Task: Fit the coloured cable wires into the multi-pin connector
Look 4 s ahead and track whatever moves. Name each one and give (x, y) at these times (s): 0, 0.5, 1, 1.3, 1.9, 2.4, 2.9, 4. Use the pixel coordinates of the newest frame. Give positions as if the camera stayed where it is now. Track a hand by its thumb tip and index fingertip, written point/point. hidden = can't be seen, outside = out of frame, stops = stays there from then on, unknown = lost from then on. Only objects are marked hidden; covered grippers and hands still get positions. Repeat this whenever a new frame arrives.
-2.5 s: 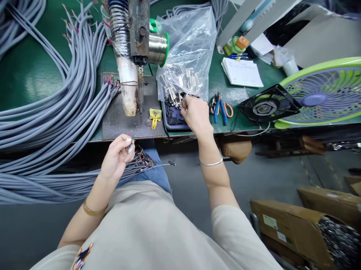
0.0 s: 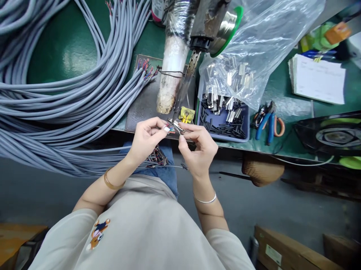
right hand: (180, 136)/(181, 141) (180, 135)/(180, 139) (178, 136)/(178, 141) (179, 136)/(181, 141) (178, 135)/(178, 139) (176, 135)/(177, 137) (180, 136)/(181, 138) (175, 132)/(176, 133)

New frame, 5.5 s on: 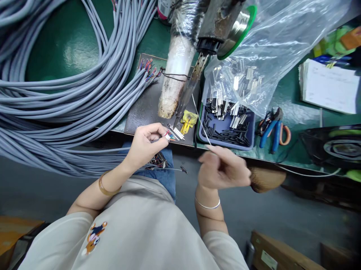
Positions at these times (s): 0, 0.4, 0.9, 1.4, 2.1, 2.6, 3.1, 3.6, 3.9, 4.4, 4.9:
metal multi-pin connector: (177, 133) (173, 135) (173, 130) (174, 127) (173, 130) (172, 126) (172, 126) (175, 132) (173, 131) (173, 127) (172, 128)
grey cable with coloured wires: (162, 138) (161, 140) (160, 134) (161, 132) (163, 136) (161, 131) (162, 129) (163, 137) (163, 136) (162, 130) (163, 131)
left hand: (169, 140)/(165, 142) (171, 144)/(166, 145) (170, 137)/(165, 138) (172, 133)/(167, 136) (174, 137)/(165, 138) (171, 133)/(164, 132) (173, 132)/(165, 132) (173, 139)/(165, 137) (174, 138)/(165, 137) (174, 132)/(164, 131) (173, 134)/(164, 134)
right hand: (206, 149)/(207, 144) (180, 144)/(179, 145) (179, 140)/(180, 144) (178, 137)/(179, 139) (180, 139)/(179, 143) (178, 136)/(178, 140) (176, 137)/(176, 141) (220, 151)/(237, 145) (179, 142)/(179, 144) (178, 137)/(179, 142) (176, 140)/(177, 146)

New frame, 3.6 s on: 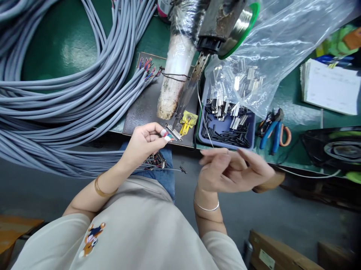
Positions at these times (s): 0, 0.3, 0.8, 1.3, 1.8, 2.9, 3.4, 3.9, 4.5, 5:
metal multi-pin connector: (174, 133) (172, 132) (172, 128) (171, 129) (170, 128) (174, 137) (175, 150) (173, 145) (170, 140) (171, 140)
grey cable with coloured wires: (161, 138) (161, 137) (161, 131) (161, 132) (160, 131) (163, 141) (157, 149) (159, 150) (156, 147) (158, 146)
thin silver solder wire: (203, 119) hidden hidden hidden hidden (195, 126) (193, 108) (223, 134) (195, 107) (195, 105)
left hand: (172, 140)/(164, 139) (173, 139)/(164, 139) (172, 133)/(163, 132) (172, 135)/(163, 135) (171, 133)/(162, 133) (173, 145)/(166, 144) (169, 152)/(164, 147) (170, 154)/(161, 151) (164, 151)/(163, 146) (169, 149)/(162, 146)
right hand: (219, 153)/(237, 148) (178, 143)/(177, 145) (177, 138)/(178, 143) (175, 141)/(175, 148) (175, 138)/(175, 145) (184, 142)/(184, 144) (178, 150)/(182, 157) (167, 158)/(176, 155) (178, 148)/(178, 151) (178, 150)/(177, 152)

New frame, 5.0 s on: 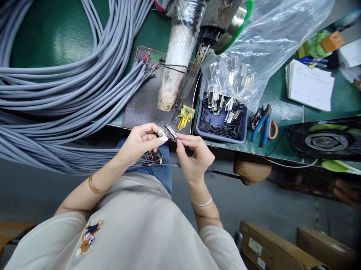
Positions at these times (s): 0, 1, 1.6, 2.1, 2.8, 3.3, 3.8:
metal multi-pin connector: (171, 132) (171, 119) (172, 127) (171, 120) stops
grey cable with coloured wires: (158, 138) (157, 128) (156, 135) (155, 128) stops
thin silver solder wire: (195, 97) (192, 93) (199, 104) (195, 96) (195, 93) stops
left hand: (170, 140)/(162, 139) (168, 129)/(161, 128) (169, 134)/(161, 133) (166, 129)/(162, 129) stops
right hand: (178, 142)/(177, 144) (178, 130)/(179, 134) (191, 133)/(193, 136) (176, 132)/(175, 137) (176, 132)/(177, 136) (175, 129)/(176, 133) (175, 131)/(176, 138)

